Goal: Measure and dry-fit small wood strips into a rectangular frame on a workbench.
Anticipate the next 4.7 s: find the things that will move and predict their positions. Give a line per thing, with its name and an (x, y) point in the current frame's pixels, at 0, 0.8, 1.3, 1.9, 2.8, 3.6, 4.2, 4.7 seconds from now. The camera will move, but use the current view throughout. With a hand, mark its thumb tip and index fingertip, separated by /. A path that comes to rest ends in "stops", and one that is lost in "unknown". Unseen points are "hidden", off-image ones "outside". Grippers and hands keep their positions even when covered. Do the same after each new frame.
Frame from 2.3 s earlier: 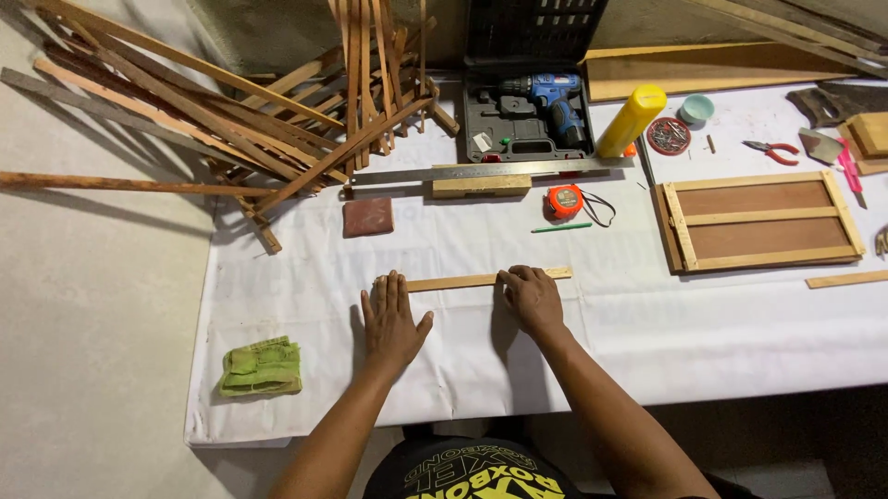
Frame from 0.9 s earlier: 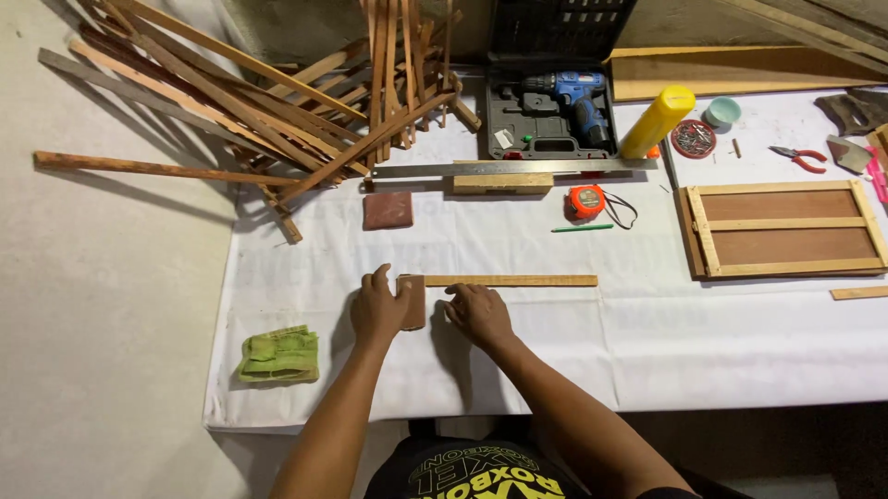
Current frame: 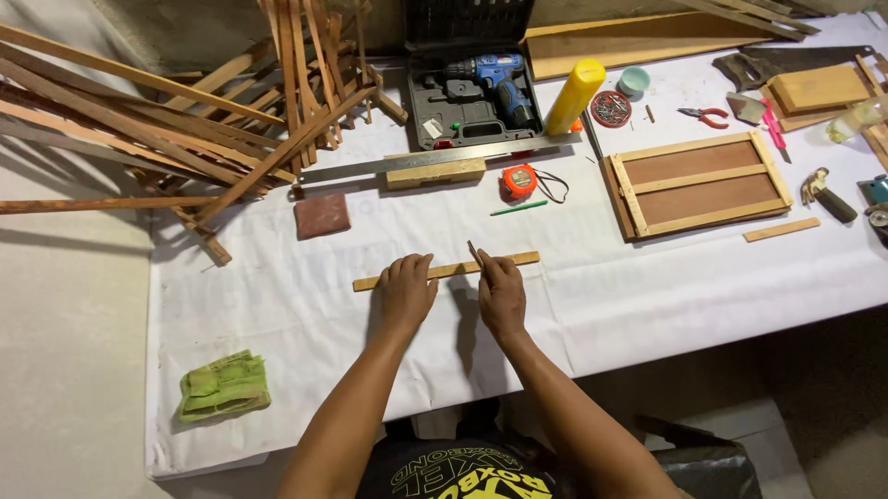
folded sandpaper with tan backing: (475, 254) (465, 262) (519, 253) (477, 260) (454, 262) (453, 265) (509, 252) (495, 256)
left hand: (435, 281)/(429, 255) (452, 296)/(447, 266) (439, 301)/(434, 268) (435, 306)/(430, 269) (420, 299)/(425, 273) (430, 295)/(435, 270) (412, 300)/(420, 271) (408, 300)/(417, 270)
right hand: (481, 274)/(479, 251) (465, 293)/(461, 265) (514, 274)/(512, 250) (484, 282)/(472, 258) (466, 287)/(453, 263) (456, 291)/(448, 266) (497, 268)/(500, 246) (499, 282)/(485, 257)

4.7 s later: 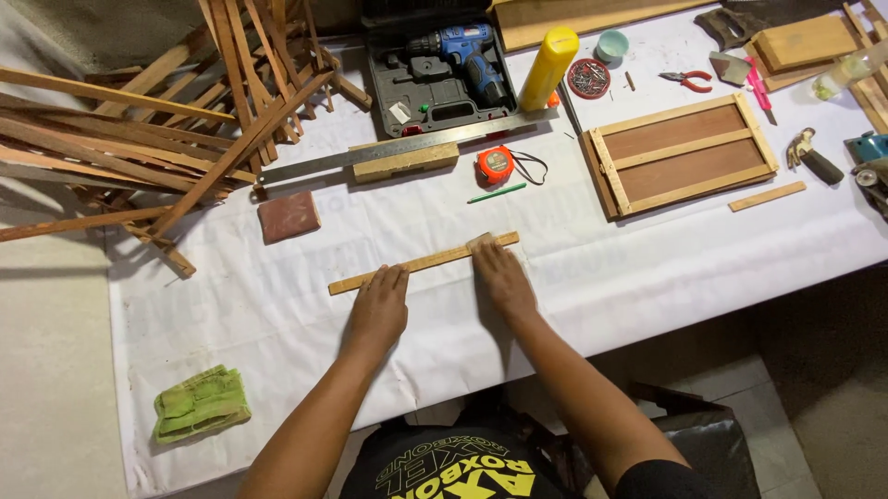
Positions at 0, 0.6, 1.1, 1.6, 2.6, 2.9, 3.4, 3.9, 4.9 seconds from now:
folded sandpaper with tan backing: (483, 245) (433, 266) (511, 236) (429, 259) (430, 257) (509, 235) (421, 259) (507, 244) (442, 255)
right hand: (488, 272)/(473, 246) (432, 292)/(426, 266) (513, 257)/(507, 233) (427, 287)/(424, 259) (438, 284)/(426, 259) (511, 261)/(503, 236) (426, 286)/(418, 259) (498, 265)/(499, 242) (445, 287)/(434, 258)

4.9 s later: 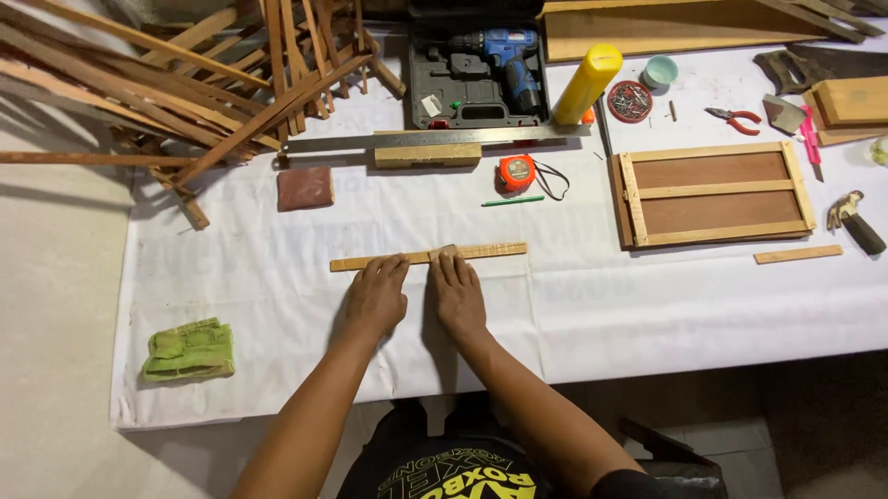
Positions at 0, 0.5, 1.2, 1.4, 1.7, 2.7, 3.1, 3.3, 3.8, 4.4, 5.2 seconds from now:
long light wood strip: (427, 256) (432, 262) (439, 263) (440, 262) (449, 260) (456, 258) (444, 264) (449, 260) (458, 260) stops
folded sandpaper with tan backing: (445, 255) (415, 260) (424, 260) (419, 260) (364, 263) (369, 264) (451, 258) (424, 258) (434, 261) (371, 256) (376, 259)
left hand: (397, 293)/(404, 258) (435, 296)/(423, 264) (455, 287)/(434, 255) (452, 287)/(427, 256) (405, 281)/(371, 254) (417, 283)/(376, 256) (486, 298)/(459, 254) (463, 290)/(430, 253) (483, 301)/(441, 257) (425, 282)/(380, 249) (426, 288)/(383, 252)
right hand: (443, 288)/(437, 257) (441, 278)/(438, 230) (469, 279)/(457, 256) (467, 273)/(459, 260) (476, 263)/(465, 257) (485, 261)/(476, 251) (478, 265)/(469, 257) (480, 263)/(472, 254) (490, 262)/(480, 252) (496, 261)/(486, 254) (496, 261)/(481, 248)

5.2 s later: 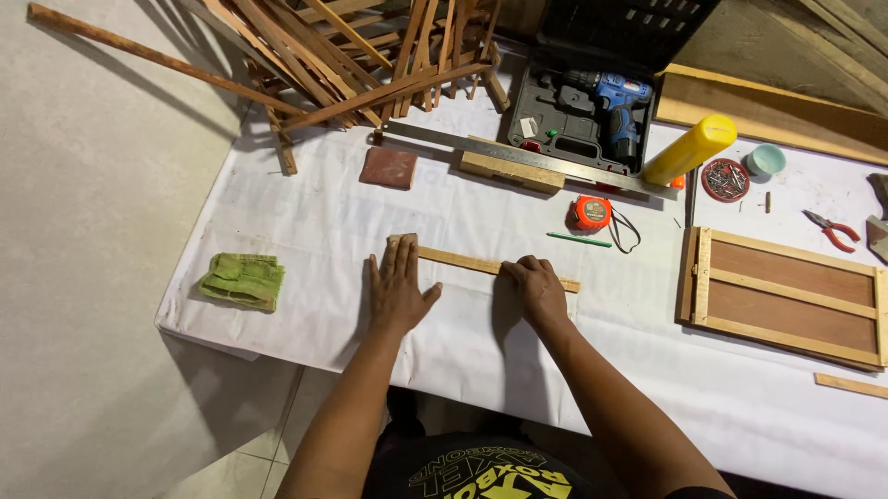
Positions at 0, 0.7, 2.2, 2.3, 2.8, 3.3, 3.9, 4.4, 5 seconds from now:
folded sandpaper with tan backing: (402, 244) (458, 257) (473, 261) (478, 262) (395, 245) (469, 263) (461, 263) (391, 241) (488, 266)
left hand: (440, 286)/(410, 239) (487, 305)/(465, 255) (504, 326)/(483, 262) (512, 322)/(490, 262) (444, 287)/(405, 242) (497, 317)/(478, 261) (494, 319)/(469, 260) (429, 279)/(399, 237) (508, 324)/(493, 265)
right hand: (517, 281)/(506, 264) (504, 280)/(497, 265) (504, 281)/(498, 274) (498, 280)/(493, 270) (511, 280)/(504, 272) stops

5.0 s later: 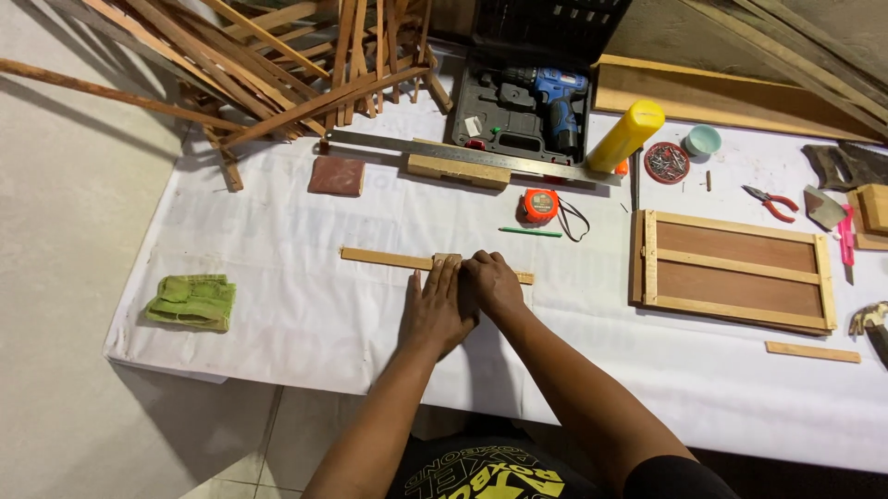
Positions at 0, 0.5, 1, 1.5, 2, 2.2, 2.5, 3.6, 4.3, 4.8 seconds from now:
long light wood strip: (437, 265) (439, 266) (427, 264) (429, 261) (444, 245) (444, 253) (444, 247) (435, 239) (421, 241) (419, 243)
folded sandpaper with tan backing: (447, 262) (349, 252) (339, 263) (327, 277) (313, 293) stops
left hand: (475, 317)/(454, 261) (398, 284)/(363, 246) (350, 282)/(336, 252) (363, 277)/(355, 247) (402, 245)/(407, 237) (398, 250)/(405, 240) (397, 246)/(406, 237) (406, 243)/(399, 201) (395, 247)/(398, 229) (426, 276)/(441, 239)
right hand: (472, 275)/(464, 265) (471, 271)/(466, 267) (356, 284)/(368, 273) (396, 271)/(397, 265) (467, 255)/(467, 252) (469, 253)/(468, 250) (468, 253)/(468, 247) (456, 240)/(458, 240) (492, 254)/(509, 221) (450, 241)/(452, 241)

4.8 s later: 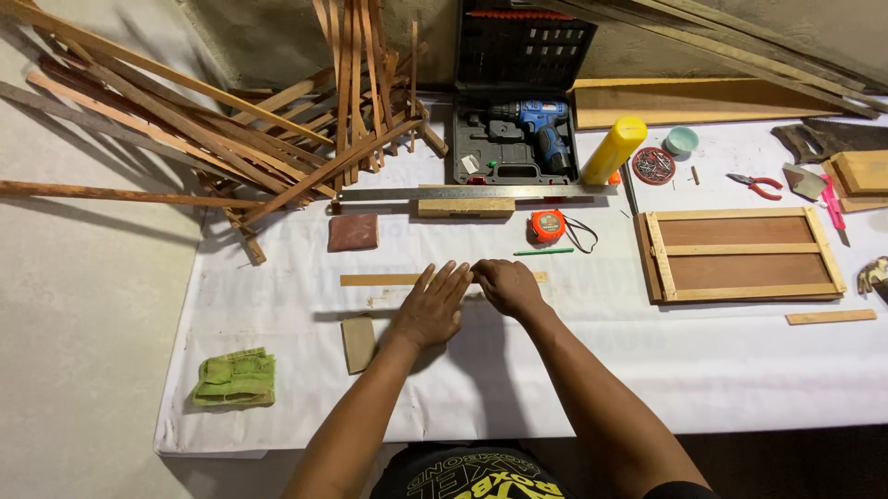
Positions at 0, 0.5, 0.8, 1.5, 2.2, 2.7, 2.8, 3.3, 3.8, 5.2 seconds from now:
long light wood strip: (444, 279) (461, 268) (445, 279) (438, 280) (510, 295) (597, 310) (613, 317) (731, 337) (795, 328) (809, 334)
left hand: (457, 310)/(467, 272) (416, 277)/(395, 234) (442, 289)/(441, 274) (433, 288)/(435, 263) (495, 297)/(478, 293) (597, 323)/(588, 310) (610, 328)/(606, 312) (727, 340)/(724, 327) (786, 335)/(786, 325) (785, 319)/(772, 305)
right hand: (476, 272)/(476, 271) (492, 267)/(489, 267) (439, 295)/(446, 259) (483, 288)/(482, 271) (534, 300)/(546, 296) (645, 320)/(658, 310) (663, 323)/(675, 314) (778, 342)/(779, 327) (841, 333)/(843, 318) (852, 314)/(846, 299)

